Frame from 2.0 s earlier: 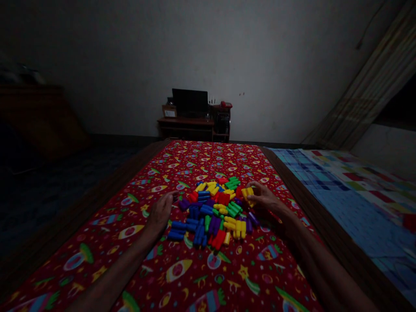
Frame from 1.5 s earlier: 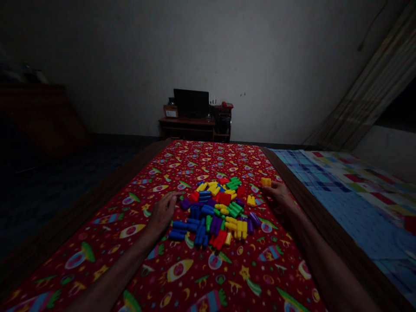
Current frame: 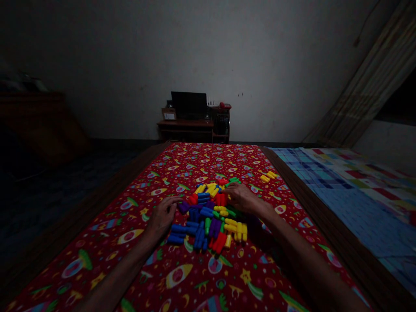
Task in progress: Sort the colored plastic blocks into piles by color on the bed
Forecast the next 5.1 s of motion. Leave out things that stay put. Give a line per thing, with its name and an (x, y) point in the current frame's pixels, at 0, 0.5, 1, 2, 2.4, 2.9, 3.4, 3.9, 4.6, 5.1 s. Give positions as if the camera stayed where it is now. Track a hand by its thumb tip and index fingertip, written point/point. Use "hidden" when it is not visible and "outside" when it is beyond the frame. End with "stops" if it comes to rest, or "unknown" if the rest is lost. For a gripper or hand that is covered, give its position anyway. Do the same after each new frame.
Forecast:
yellow block: (212, 189) (212, 189) (210, 187) (245, 180) (260, 177) (260, 177) hidden hidden hidden hidden
yellow block: (221, 211) (221, 211) (221, 211) (221, 211) (219, 212) (236, 196) (250, 182) (256, 181) (265, 180) hidden
yellow block: (231, 225) (231, 225) (231, 225) (231, 225) (231, 225) (231, 225) (231, 225) (231, 225) (230, 227) (261, 177)
right hand: (229, 201)/(220, 196) (252, 173)/(253, 163) (213, 203)/(204, 195) (246, 176)/(242, 174) (223, 213)/(226, 212) (226, 213)/(226, 213) (255, 180)/(254, 186) (239, 192)/(240, 197) (228, 222)/(232, 221) (262, 169)/(264, 173)

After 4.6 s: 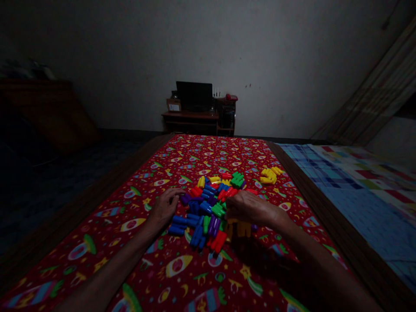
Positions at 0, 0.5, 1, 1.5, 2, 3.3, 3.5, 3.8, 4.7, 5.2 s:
yellow block: (231, 222) (267, 173) (262, 172) (262, 172) (262, 172) hidden hidden hidden hidden hidden
yellow block: (244, 229) (244, 229) (242, 220) (240, 210) (238, 201) hidden hidden hidden hidden hidden
yellow block: (226, 182) (226, 182) (226, 182) (226, 182) (226, 182) (231, 173) (232, 172) (267, 164) hidden hidden
yellow block: (215, 179) (215, 179) (215, 179) (215, 179) (215, 179) (215, 179) (215, 179) (215, 179) (219, 173) (221, 170)
right hand: (230, 216)/(234, 216) (268, 165)/(269, 169) (237, 219)/(236, 219) (238, 225)/(232, 221) (237, 198)/(240, 199) (230, 186)/(228, 186) (238, 177)/(235, 172) (268, 168)/(268, 164) (213, 184)/(209, 180) (228, 173)/(224, 174)

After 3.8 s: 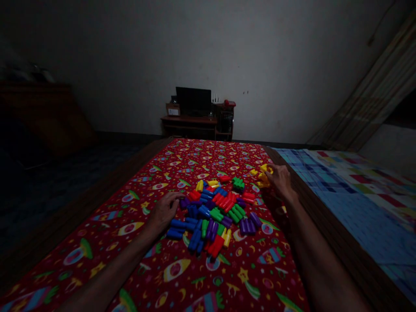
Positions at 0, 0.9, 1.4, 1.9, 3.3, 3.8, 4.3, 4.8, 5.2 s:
yellow block: (213, 183) (217, 177) (219, 174) (270, 175) hidden hidden hidden hidden hidden
yellow block: (226, 236) (226, 236) (226, 236) (226, 236) hidden (221, 202) (263, 177) hidden hidden
yellow block: (200, 185) (200, 185) (200, 185) (200, 185) (200, 185) (200, 185) (200, 185) (200, 185) (187, 179)
left hand: (178, 200)/(185, 199) (181, 199)/(188, 197) (180, 199)/(188, 197) (181, 200)/(188, 197) (180, 199)/(188, 197) (180, 199)/(187, 197) (179, 199)/(188, 197) (179, 193)/(180, 183) (190, 183)/(188, 177)
right hand: (266, 172)/(265, 168) (211, 187)/(208, 184) (226, 177)/(223, 178) (272, 169)/(269, 168) (216, 240)/(219, 234) (227, 205)/(218, 196) (262, 169)/(261, 164) (202, 219)/(197, 199) (210, 201)/(203, 193)

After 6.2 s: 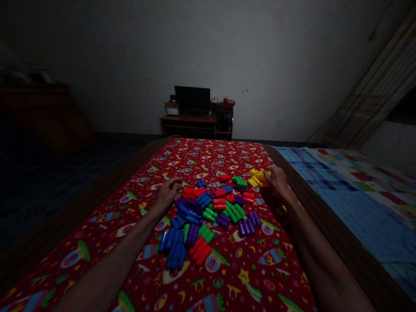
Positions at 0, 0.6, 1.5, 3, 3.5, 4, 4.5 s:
green block: (240, 182) (240, 182) (240, 182) (240, 182) (232, 180) (203, 195) (212, 185)
green block: hidden hidden hidden hidden hidden (205, 204) (208, 196)
red block: (225, 178) (225, 178) (225, 178) (225, 178) (223, 178) (198, 184) (201, 185)
left hand: (177, 184)/(182, 181) (180, 185)/(185, 184) (181, 185)/(185, 185) (180, 185)/(185, 185) (180, 184)/(185, 182) (182, 183)/(188, 180) (197, 186)/(200, 186)
right hand: (265, 171)/(264, 169) (251, 177)/(252, 176) (259, 171)/(261, 172) (276, 166)/(273, 163) (232, 174)/(224, 174) (203, 196)/(198, 187) (217, 185)/(212, 179)

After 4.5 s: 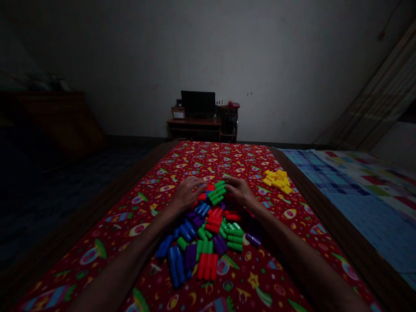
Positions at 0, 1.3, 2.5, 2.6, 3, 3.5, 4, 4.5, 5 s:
green block: (220, 187) (254, 172) stops
green block: (216, 198) (241, 176) (240, 166) stops
green block: hidden (232, 229) (232, 229) (232, 229) (232, 229) (237, 197) (241, 177) (222, 204) (224, 183)
green block: hidden hidden hidden hidden (207, 222) (204, 204) (212, 197) (211, 190) (216, 195)
left hand: (206, 187)/(207, 188) (206, 193)/(206, 189) (206, 231)/(208, 221) (207, 232)/(210, 220) (205, 214)/(209, 211) (202, 196)/(209, 189) (210, 192)/(213, 187) (218, 193)/(216, 191) (220, 195)/(218, 193)
right hand: (225, 187)/(219, 181) (246, 177)/(243, 182) (220, 230)/(221, 220) unknown

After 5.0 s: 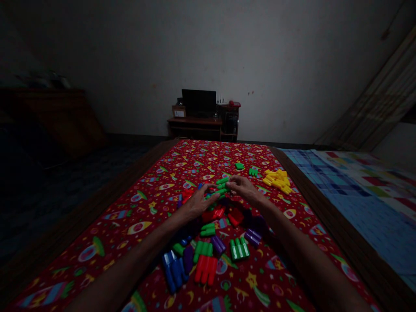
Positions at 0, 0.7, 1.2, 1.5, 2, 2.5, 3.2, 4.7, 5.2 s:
green block: (223, 183) (248, 176) (235, 178) (230, 176) (230, 176) (230, 176) (230, 176) (239, 177) (240, 179)
green block: (214, 195) (215, 192) (209, 196) (210, 191) (239, 174) (247, 177) (247, 177) (245, 180) (246, 180)
left hand: (219, 194)/(217, 193) (218, 193)/(216, 193) (213, 186)/(213, 188) (215, 193)/(214, 184) (216, 191)/(217, 189) (200, 186)/(206, 185) (194, 186)/(198, 188) stops
right hand: (225, 185)/(228, 185) (248, 178)/(247, 180) (236, 182)/(232, 179) (236, 181)/(232, 176) (242, 180)/(238, 179) (216, 233)/(219, 231) (211, 219)/(212, 218) (240, 167)/(244, 167) (240, 175)/(238, 169)

